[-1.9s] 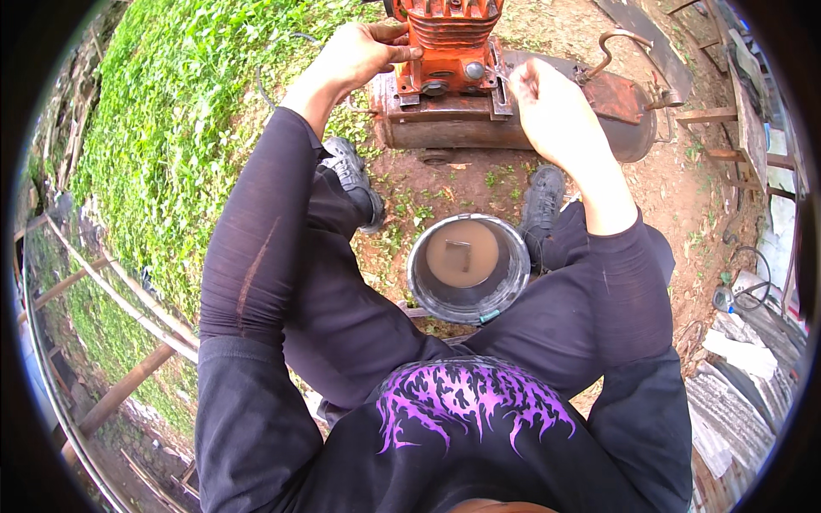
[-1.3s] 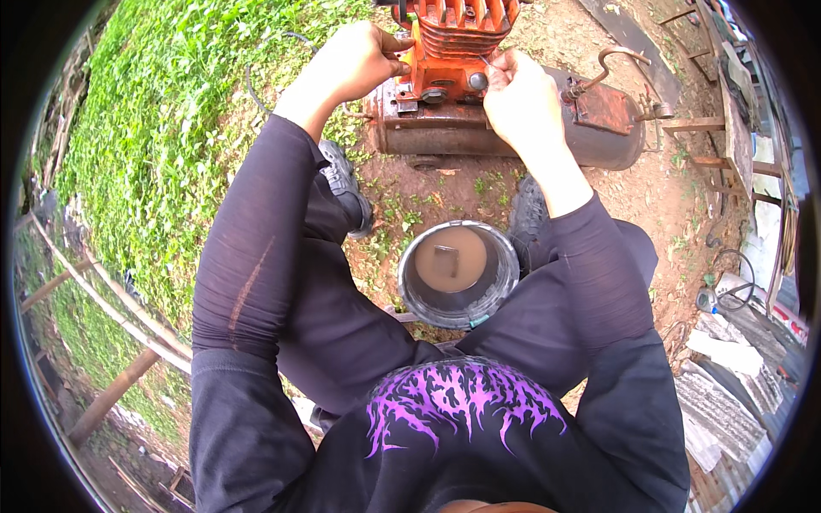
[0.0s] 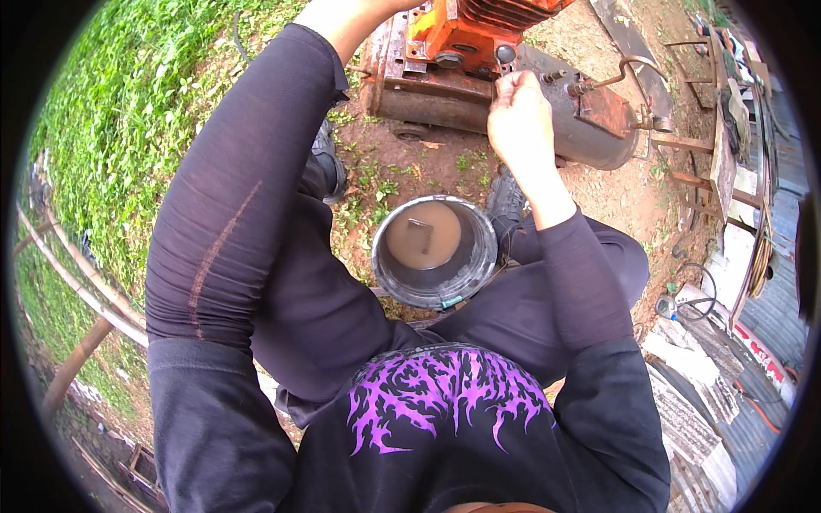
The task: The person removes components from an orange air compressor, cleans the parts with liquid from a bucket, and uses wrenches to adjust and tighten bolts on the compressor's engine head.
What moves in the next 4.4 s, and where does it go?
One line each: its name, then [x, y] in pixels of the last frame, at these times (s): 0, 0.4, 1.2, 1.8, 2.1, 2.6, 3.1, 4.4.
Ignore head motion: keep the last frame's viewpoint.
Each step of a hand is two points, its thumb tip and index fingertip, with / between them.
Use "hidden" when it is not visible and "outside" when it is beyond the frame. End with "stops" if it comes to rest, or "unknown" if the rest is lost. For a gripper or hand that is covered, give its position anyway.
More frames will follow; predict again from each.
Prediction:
thin metal pick tool: [502, 71] [497, 83] [500, 72] [488, 74] [481, 73] [463, 61] [458, 64] [455, 64]
right hand: [507, 81]/[510, 85] [504, 89]/[506, 90] [487, 74]/[491, 77] [480, 74]/[483, 77] [472, 73]/[474, 79] [468, 71]/[465, 78] [468, 77]/[460, 83] [461, 70]/[449, 78]

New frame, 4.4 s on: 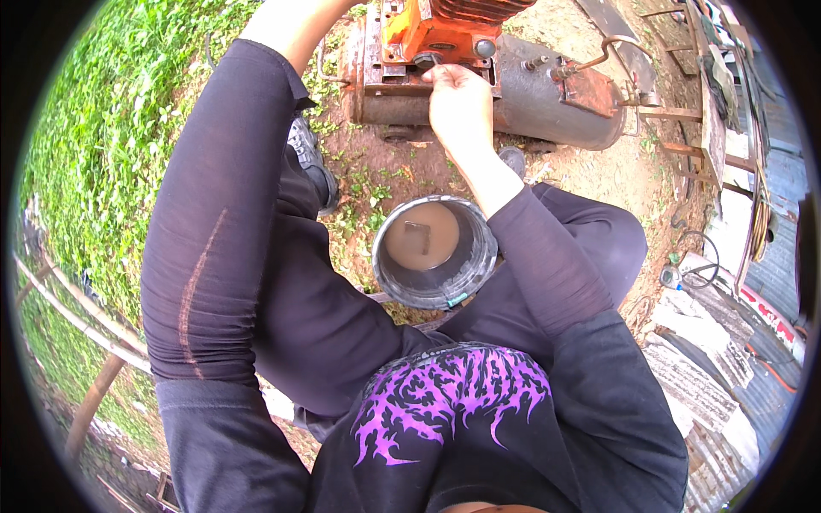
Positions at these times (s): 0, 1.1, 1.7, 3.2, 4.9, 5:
thin metal pick tool: [435, 64] [468, 63] [509, 120] [529, 120] [615, 74] [617, 80]
brown sandpaper piece: [416, 237] [416, 237] [416, 237] [437, 72] hidden hidden
left hand: outside outside [409, 206]/[399, 205] [434, 85]/[418, 44] [478, 44]/[464, 43] [481, 58]/[467, 58]
right hand: [442, 70]/[430, 79] [467, 69]/[455, 76] [527, 129]/[526, 139] [540, 139]/[540, 142] [611, 101]/[600, 99] [613, 103]/[601, 101]

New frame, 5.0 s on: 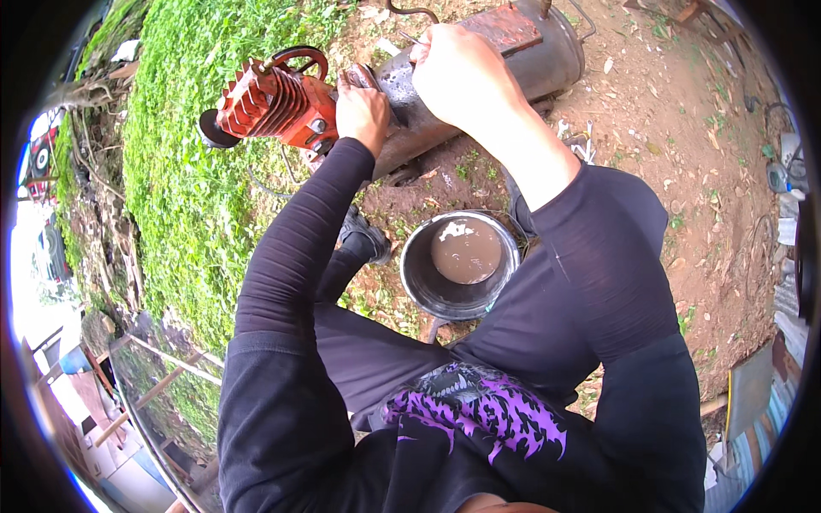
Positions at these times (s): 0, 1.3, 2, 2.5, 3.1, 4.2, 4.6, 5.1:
brown sandpaper piece: hidden hidden hidden hidden [366, 109] [380, 112] [399, 122] [406, 127]
left hand: [372, 100]/[366, 107] [370, 99]/[367, 106] [363, 101]/[360, 107] [364, 98]/[359, 103] [373, 130]/[368, 102] [379, 126]/[368, 102] [392, 127]/[380, 104] [402, 136]/[397, 118]
right hand: [423, 60]/[425, 65] outside outside outside outside outside outside outside

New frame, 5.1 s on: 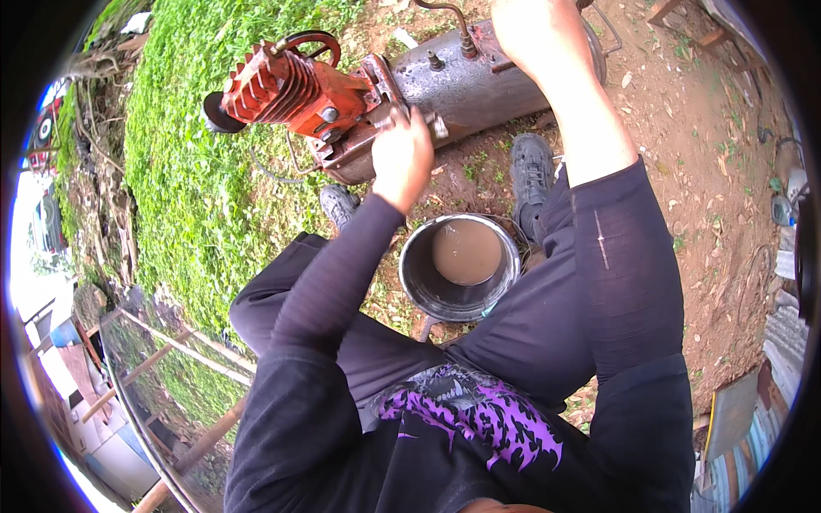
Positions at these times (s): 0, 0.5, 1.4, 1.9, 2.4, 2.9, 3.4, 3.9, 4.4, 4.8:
thin metal pick tool: hidden hidden hidden hidden hidden hidden outside [457, 48] hidden hidden
brown sandpaper piece: [421, 123] [442, 243] [328, 59] hidden hidden hidden hidden [376, 145] [272, 201] [259, 203]
left hand: [416, 133]/[412, 113] [460, 255]/[452, 251] [373, 88]/[360, 68] [359, 58]/[355, 54] [356, 58]/[351, 63] [366, 56]/[362, 61] [388, 69]/[378, 62] [369, 167]/[388, 137] [268, 181]/[276, 165] [252, 181]/[261, 171]
right hand: outside outside/[510, 2] outside outside outside outside outside [474, 55]/[468, 56] [421, 46]/[433, 45] [414, 61]/[426, 69]

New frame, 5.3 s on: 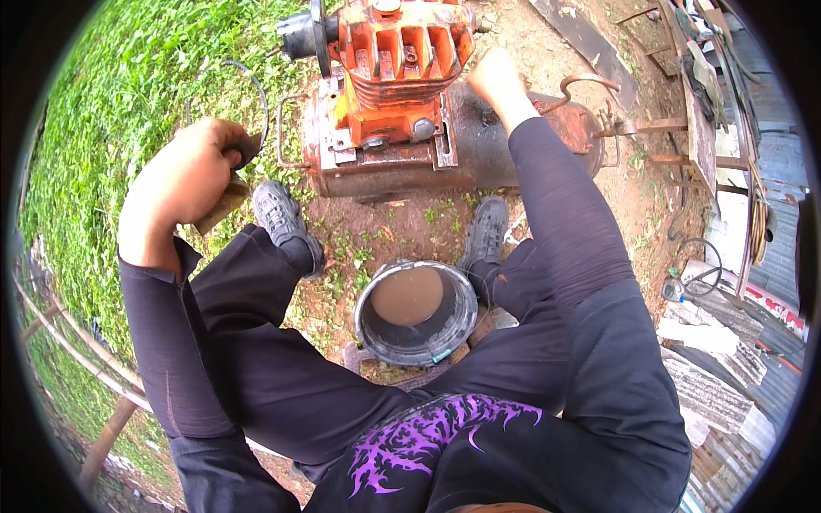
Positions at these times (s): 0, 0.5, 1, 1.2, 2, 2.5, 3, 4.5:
brown sandpaper piece: [227, 194] [223, 197] [231, 192] [232, 197] [397, 284] [401, 319] [365, 152] [380, 298]
left hand: [230, 156]/[241, 144] [224, 159]/[236, 151] [240, 152]/[244, 142] [247, 160]/[247, 150] [401, 288]/[402, 278] [407, 299]/[402, 294] [355, 170]/[349, 154] [387, 312]/[386, 297]
right hand: [467, 82]/[471, 93] [463, 84]/[466, 95] [463, 77]/[465, 78] [476, 63]/[481, 57] [506, 221]/[512, 215] [510, 207]/[516, 204] [513, 206]/[523, 200] [496, 237]/[496, 226]

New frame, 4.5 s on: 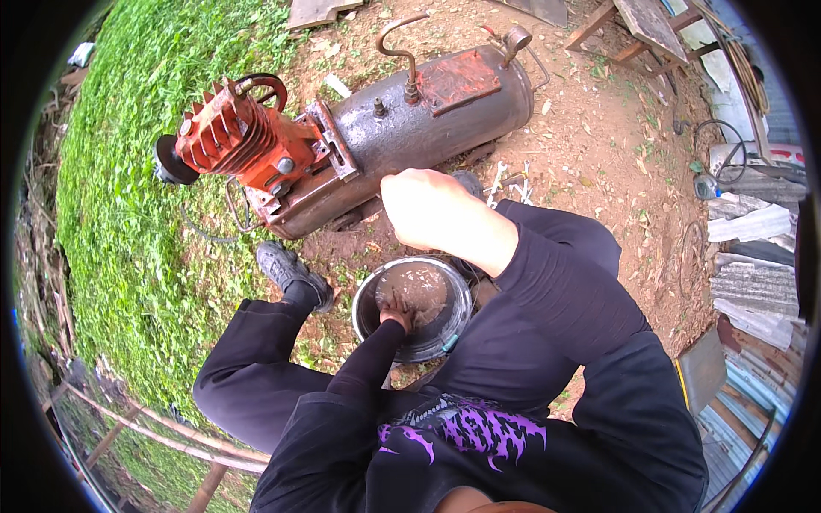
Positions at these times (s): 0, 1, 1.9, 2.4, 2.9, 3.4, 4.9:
orange compressor pump: [246, 141] [246, 141] [246, 141] [250, 132] [257, 128] [258, 118] [259, 139]
left hand: [410, 316]/[407, 303] [220, 229]/[211, 218] [179, 122]/[207, 137] [175, 107]/[202, 115] [177, 97]/[203, 94] [167, 99]/[192, 95] [180, 116]/[196, 117]
right hand: [405, 216]/[401, 206] [535, 101]/[532, 108] [286, 51]/[298, 71] [278, 39]/[307, 31] [285, 25]/[289, 20] [281, 10]/[284, 13] [242, 59]/[271, 35]

